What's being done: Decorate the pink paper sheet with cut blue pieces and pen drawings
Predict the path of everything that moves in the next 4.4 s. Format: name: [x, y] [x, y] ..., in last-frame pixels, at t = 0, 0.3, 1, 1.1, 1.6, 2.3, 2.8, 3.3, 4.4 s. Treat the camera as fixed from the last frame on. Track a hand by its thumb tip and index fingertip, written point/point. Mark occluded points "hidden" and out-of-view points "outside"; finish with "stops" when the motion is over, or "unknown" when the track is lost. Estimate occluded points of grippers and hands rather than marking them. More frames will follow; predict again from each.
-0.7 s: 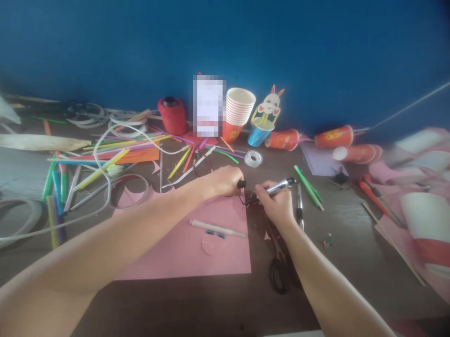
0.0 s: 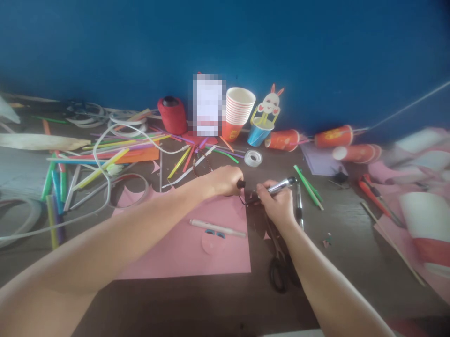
black marker cap: [241, 184] [241, 184] [241, 184] [241, 184] [241, 184] [240, 183] [233, 189] [234, 200] [228, 213]
left hand: [240, 193]/[240, 194] [241, 193]/[240, 194] [241, 194]/[240, 194] [241, 194]/[239, 194] [241, 194]/[241, 194] [242, 192]/[240, 194] [234, 191]/[235, 195] [229, 199]/[236, 202] [221, 210]/[228, 213]
right hand: [258, 186]/[259, 196] [258, 185]/[259, 195] [259, 184]/[259, 194] [259, 184]/[258, 193] [257, 184]/[257, 191] [255, 184]/[256, 190] [255, 184]/[256, 191] [255, 184]/[256, 190] [267, 181]/[265, 187]

